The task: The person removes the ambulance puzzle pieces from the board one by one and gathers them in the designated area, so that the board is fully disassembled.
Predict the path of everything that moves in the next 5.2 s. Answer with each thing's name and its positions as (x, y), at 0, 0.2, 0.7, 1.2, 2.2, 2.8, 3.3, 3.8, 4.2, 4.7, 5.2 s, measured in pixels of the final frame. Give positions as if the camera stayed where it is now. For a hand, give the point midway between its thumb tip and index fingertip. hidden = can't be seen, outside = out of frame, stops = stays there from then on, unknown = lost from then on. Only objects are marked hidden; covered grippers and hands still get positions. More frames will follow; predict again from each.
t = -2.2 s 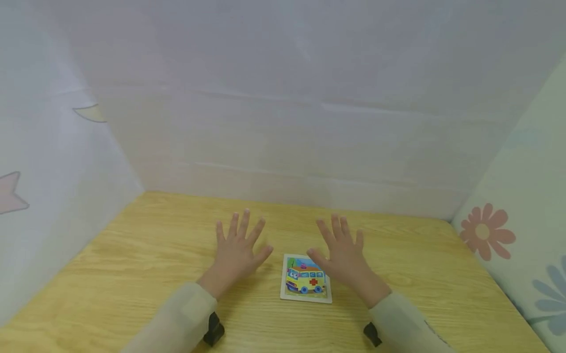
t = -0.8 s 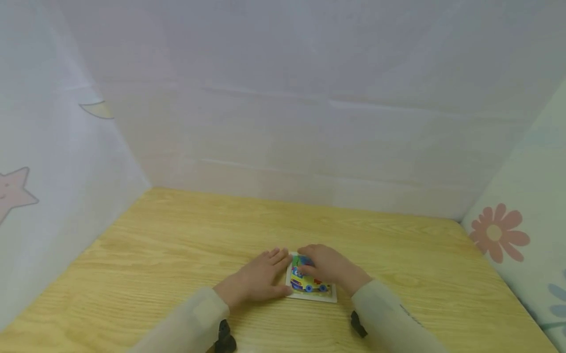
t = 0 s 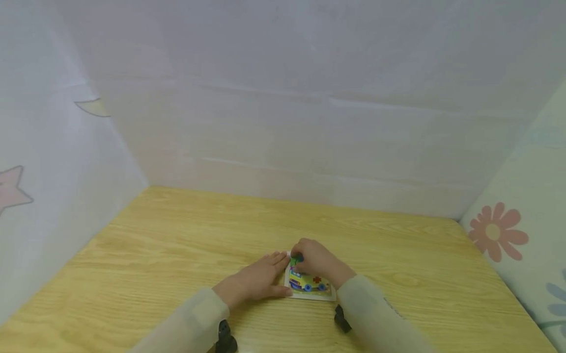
green corner puzzle piece: (296, 261) (297, 260) (297, 261) (296, 259) (295, 259) (295, 259) (297, 259) (299, 257) (298, 255) (316, 248) (334, 254)
right hand: (286, 264) (285, 264) (284, 263) (284, 264) (285, 263) (286, 263) (287, 261) (286, 258) (292, 249) (309, 239) (328, 245)

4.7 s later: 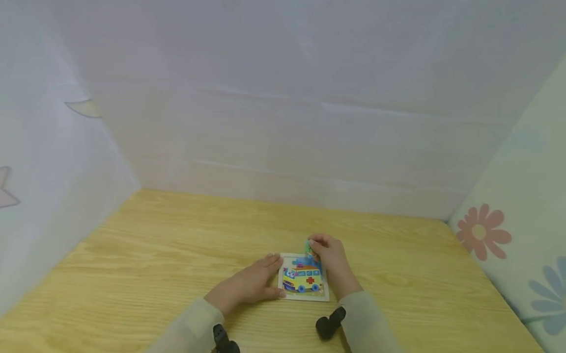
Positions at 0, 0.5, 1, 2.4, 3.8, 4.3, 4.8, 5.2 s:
green corner puzzle piece: (309, 249) (326, 254) (338, 260) (338, 261) hidden hidden (339, 260) (339, 260)
right hand: (302, 240) (321, 246) (332, 252) (332, 256) (306, 246) (296, 251) (293, 259) (290, 264)

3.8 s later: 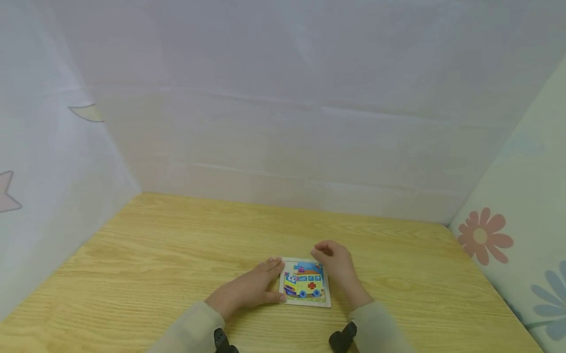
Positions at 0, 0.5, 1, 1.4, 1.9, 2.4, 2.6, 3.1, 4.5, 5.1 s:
right hand: (306, 250) (297, 255) (293, 263) (291, 268) stops

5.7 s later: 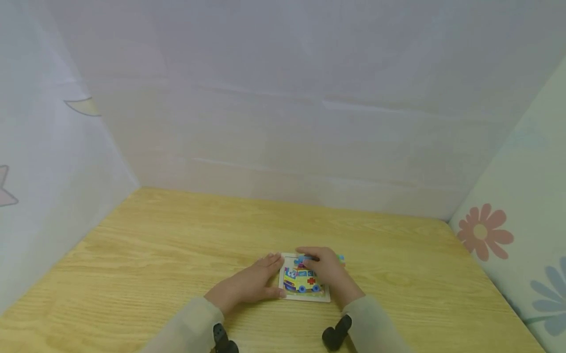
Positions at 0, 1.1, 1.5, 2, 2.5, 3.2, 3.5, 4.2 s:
blue puzzle piece with red siren: (302, 261) (304, 260) (307, 254) (316, 254) (328, 254) (343, 255) (349, 257) (352, 260)
right hand: (292, 256) (290, 262) (295, 251) (308, 250) (324, 250) (340, 250) (347, 251) (350, 255)

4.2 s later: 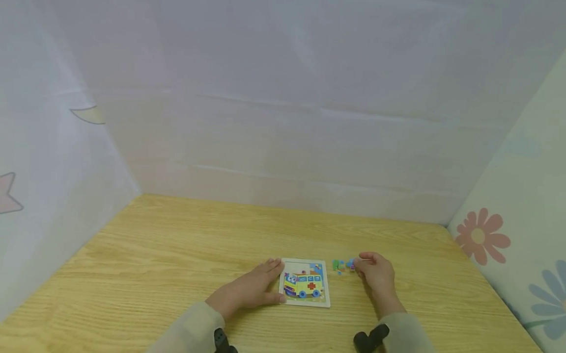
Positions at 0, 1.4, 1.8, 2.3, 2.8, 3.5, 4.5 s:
right hand: (350, 259) (351, 263) (352, 263) (346, 252) (324, 256) (307, 269) (303, 272)

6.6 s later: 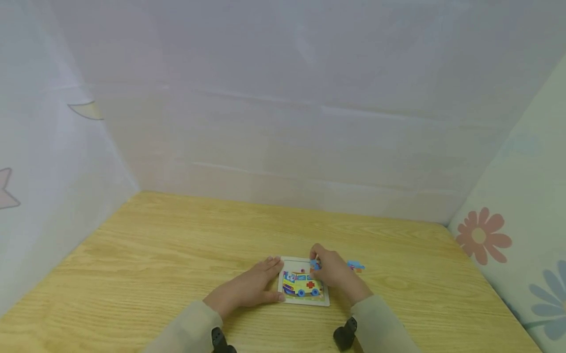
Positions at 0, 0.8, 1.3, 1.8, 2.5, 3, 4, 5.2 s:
light blue corner puzzle piece: (316, 265) (319, 262) (320, 259) (334, 255) (354, 255) (367, 258) (372, 265) (371, 264)
right hand: (303, 268) (305, 263) (308, 258) (325, 254) (347, 254) (361, 258) (365, 263) (366, 261)

